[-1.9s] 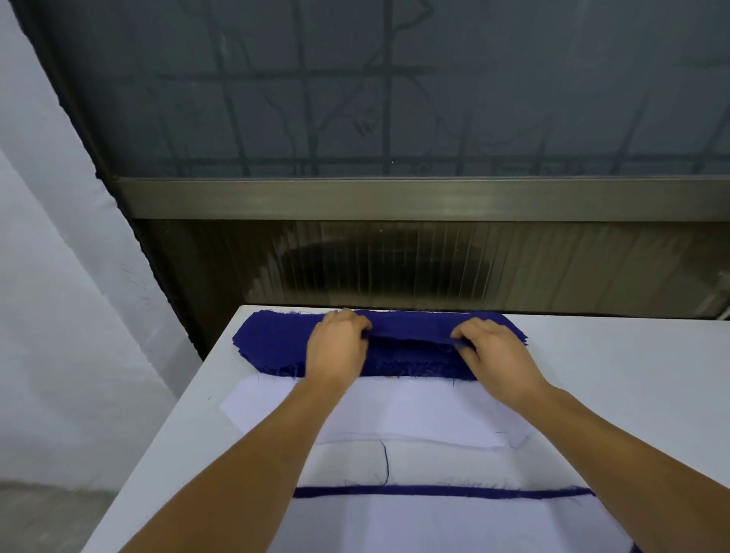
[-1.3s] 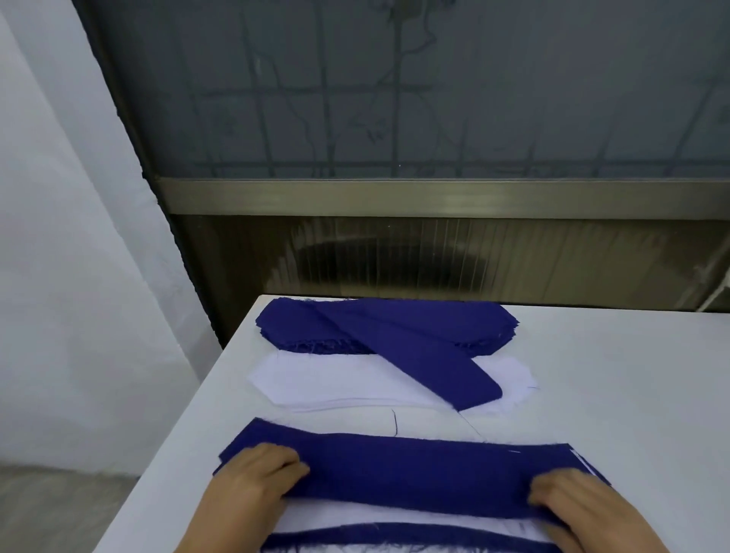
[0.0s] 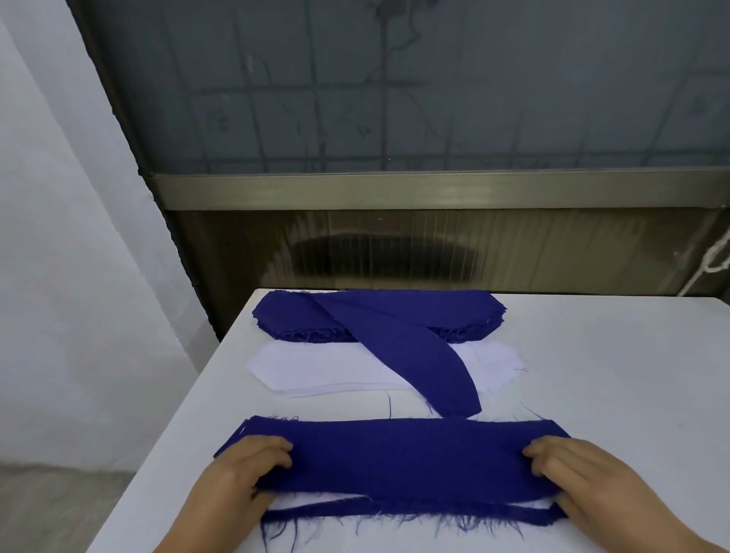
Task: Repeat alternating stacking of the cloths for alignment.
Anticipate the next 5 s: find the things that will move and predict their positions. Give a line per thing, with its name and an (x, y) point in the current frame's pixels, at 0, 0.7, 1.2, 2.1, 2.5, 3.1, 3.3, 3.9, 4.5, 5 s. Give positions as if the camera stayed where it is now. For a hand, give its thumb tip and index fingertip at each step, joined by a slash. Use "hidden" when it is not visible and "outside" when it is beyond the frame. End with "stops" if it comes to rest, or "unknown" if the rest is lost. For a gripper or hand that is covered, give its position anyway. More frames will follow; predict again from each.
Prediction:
blue cloth piece: (401, 458) (407, 467) (414, 468) stops
blue cloth piece: (401, 344) (401, 344) (392, 335) (385, 303) (382, 307) (384, 306) (385, 306) (385, 303) (379, 299) (402, 441)
left hand: (250, 523)/(289, 483) (277, 515)/(291, 499) (352, 393)/(354, 379) (382, 289)/(380, 284) (375, 313)/(371, 299) (390, 320)/(379, 299) (394, 321)/(382, 299) (381, 297)/(377, 301) (315, 304)/(322, 299) (289, 499)/(305, 471)
right hand: (571, 474)/(546, 483) (575, 470)/(553, 476) (420, 392)/(431, 362) (478, 287)/(473, 295) (437, 313)/(440, 309) (437, 315)/(444, 314) (437, 313)/(443, 316) (420, 294)/(432, 303) (442, 304)/(436, 305) (503, 465)/(512, 470)

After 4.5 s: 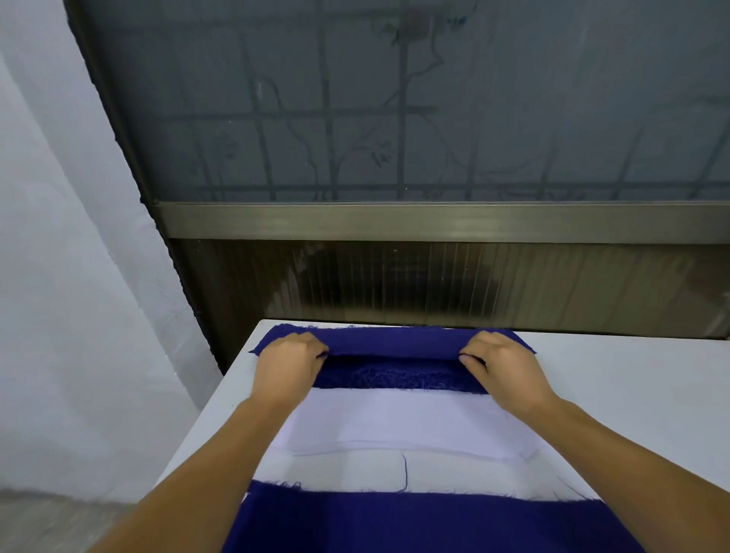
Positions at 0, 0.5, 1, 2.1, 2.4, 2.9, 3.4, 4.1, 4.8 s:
blue cloth piece: (394, 341) (422, 541) outside outside outside outside stops
white cloth piece: (399, 418) (399, 418) (399, 418) (399, 418) (399, 418) (399, 418) (399, 418) (416, 419) (418, 414)
left hand: (323, 346)/(331, 339) outside outside outside outside (380, 480)/(372, 450) (405, 434)/(407, 409) (408, 409)/(405, 408) (407, 405)/(398, 422)
right hand: (465, 351)/(457, 350) outside outside outside (604, 551)/outside outside/(572, 546) (470, 424)/(465, 414) (470, 399)/(488, 422) (453, 413)/(450, 419)

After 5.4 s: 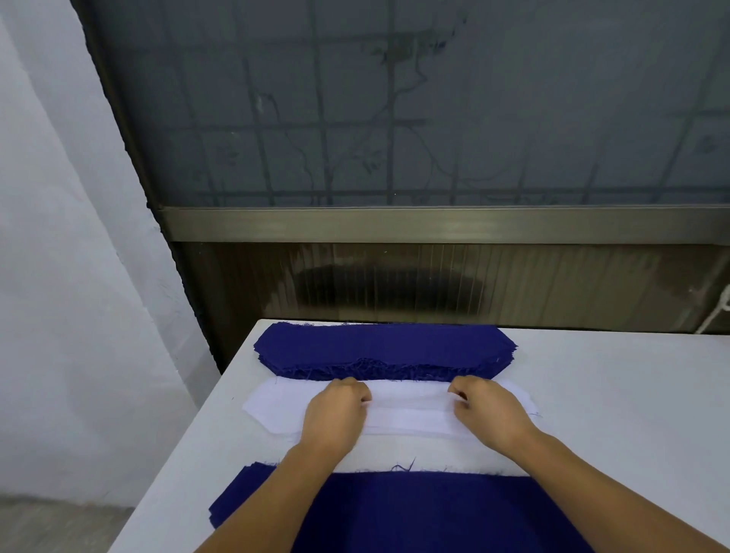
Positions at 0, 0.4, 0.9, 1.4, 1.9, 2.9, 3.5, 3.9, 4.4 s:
white cloth piece: (401, 399) (395, 393) (391, 402) (413, 500) (413, 518) stops
white cloth piece: hidden (391, 423) (391, 423) (391, 423) (391, 423) (391, 423) (424, 405) (414, 401) (395, 427)
left hand: (356, 394)/(368, 391) (289, 393)/(293, 400) (285, 385)/(292, 374) (274, 506)/(283, 504) (239, 524)/(270, 523) (325, 467)/(331, 468) (426, 407)/(420, 394) (380, 393)/(387, 396) (282, 425)/(289, 420)
right hand: (461, 399)/(456, 403) (505, 395)/(502, 406) (493, 397)/(489, 400) (567, 505)/(558, 517) (576, 521)/(569, 530) (503, 450)/(503, 449) (465, 390)/(476, 411) (470, 404)/(468, 403) (512, 430)/(502, 434)

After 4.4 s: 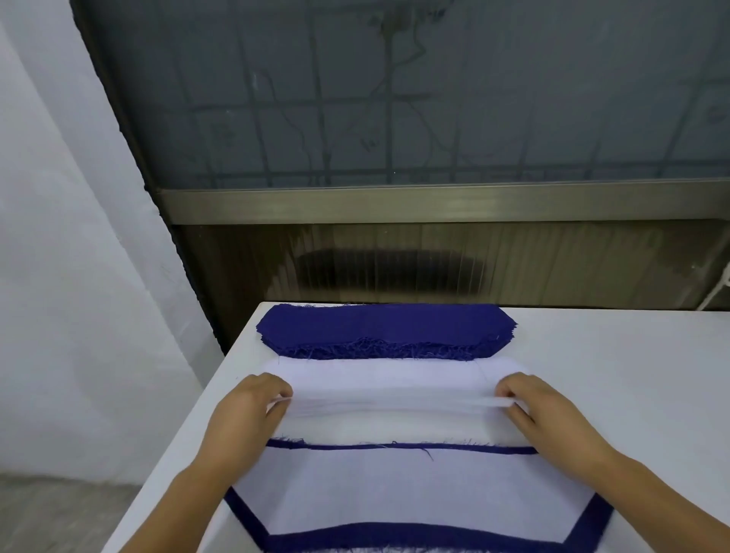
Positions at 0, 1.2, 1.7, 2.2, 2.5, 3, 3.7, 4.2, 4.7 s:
white cloth piece: (396, 401) (412, 486) (413, 489) (419, 488) stops
blue cloth piece: (387, 323) (387, 323) (387, 323) (387, 323) (387, 323) (388, 320) (389, 321) (391, 321) (396, 351)
left hand: (285, 401)/(293, 396) (292, 531)/(289, 516) (302, 483)/(287, 487) (393, 350)/(396, 326) (414, 340)/(407, 318) (417, 325)/(413, 321) (426, 322)/(417, 324) (356, 317)/(364, 309) (290, 362)/(297, 344)
right hand: (511, 403)/(501, 407) (542, 506)/(542, 503) (571, 532)/(562, 505) (471, 338)/(466, 330) (460, 334)/(461, 332) (460, 315)/(464, 331) (448, 330)/(448, 326) (461, 324)/(452, 321) (510, 347)/(502, 345)

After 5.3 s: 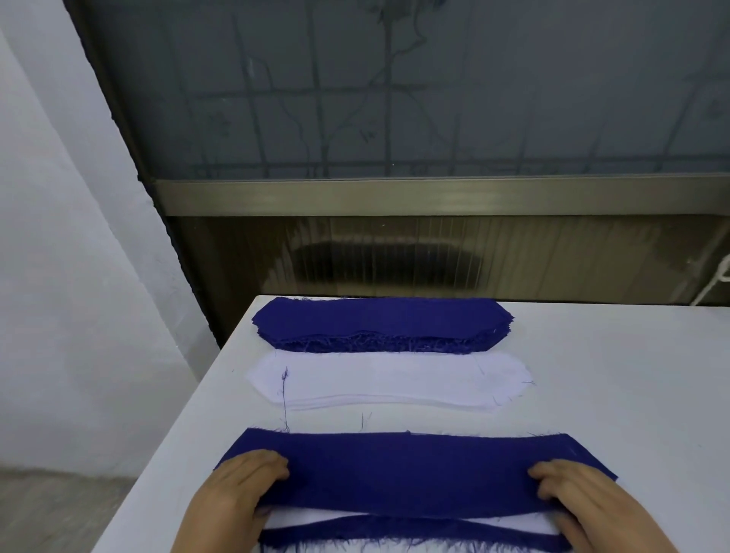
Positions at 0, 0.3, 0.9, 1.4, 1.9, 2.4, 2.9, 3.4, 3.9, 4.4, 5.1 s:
blue cloth piece: (411, 473) (409, 475) (413, 490) (409, 502) (409, 502) (409, 502) (409, 502) (409, 502) (409, 502) (409, 502) hidden
blue cloth piece: (383, 317) (383, 317) (383, 317) (383, 317) (383, 317) (388, 302) (393, 304) (406, 442) (410, 464) (407, 468) (403, 486)
left hand: (258, 523)/(281, 488) (251, 533)/(287, 500) (259, 485)/(271, 488) (377, 374)/(377, 374) (422, 331)/(417, 308) (417, 313)/(414, 309) (348, 309)/(360, 302) (299, 487)/(320, 455) (272, 521)/(296, 479) (247, 481)/(276, 458) (232, 486)/(270, 479)
right hand: (551, 472)/(528, 488) (555, 474)/(544, 488) (553, 476)/(557, 499) (469, 359)/(465, 357) (447, 324)/(448, 325) (447, 304)/(453, 323) (453, 317)/(448, 311) (540, 493)/(522, 470) (567, 541)/(540, 500) (568, 543)/(534, 497) (545, 522)/(540, 508)

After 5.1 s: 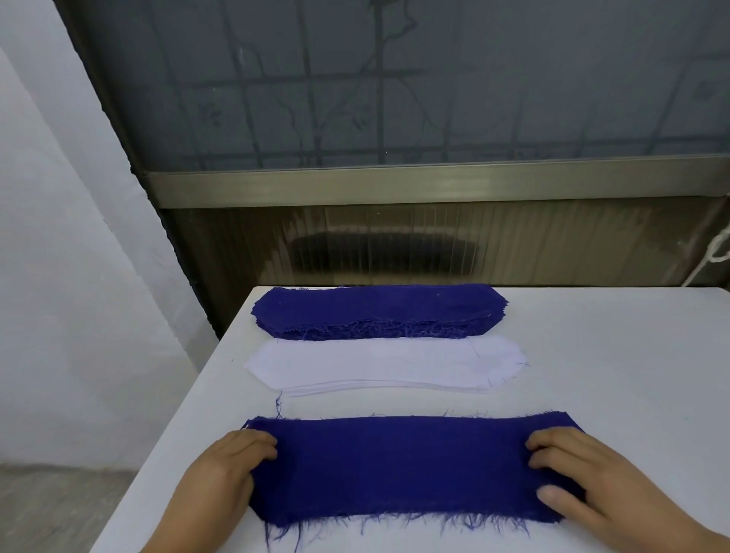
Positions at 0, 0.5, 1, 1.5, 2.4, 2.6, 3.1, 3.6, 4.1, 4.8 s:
white cloth piece: (387, 363) (387, 363) (387, 363) (427, 357) (429, 357) (428, 358) (421, 355) (383, 350) (408, 450) (409, 455)
left hand: (236, 468)/(272, 461) (351, 411)/(360, 412) (403, 368)/(416, 358) (432, 364)/(423, 354) (425, 353)/(417, 368) (418, 358)/(419, 358) (407, 353)/(411, 349) (285, 349)/(293, 341) (254, 470)/(291, 457) (286, 458)/(290, 467)
right hand: (537, 492)/(532, 480) (496, 441)/(511, 447) (467, 365)/(463, 358) (463, 349)/(469, 364) (464, 345)/(477, 363) (465, 344)/(482, 361) (466, 355)/(463, 358) (469, 345)/(466, 352) (545, 448)/(530, 459) (538, 462)/(532, 466)

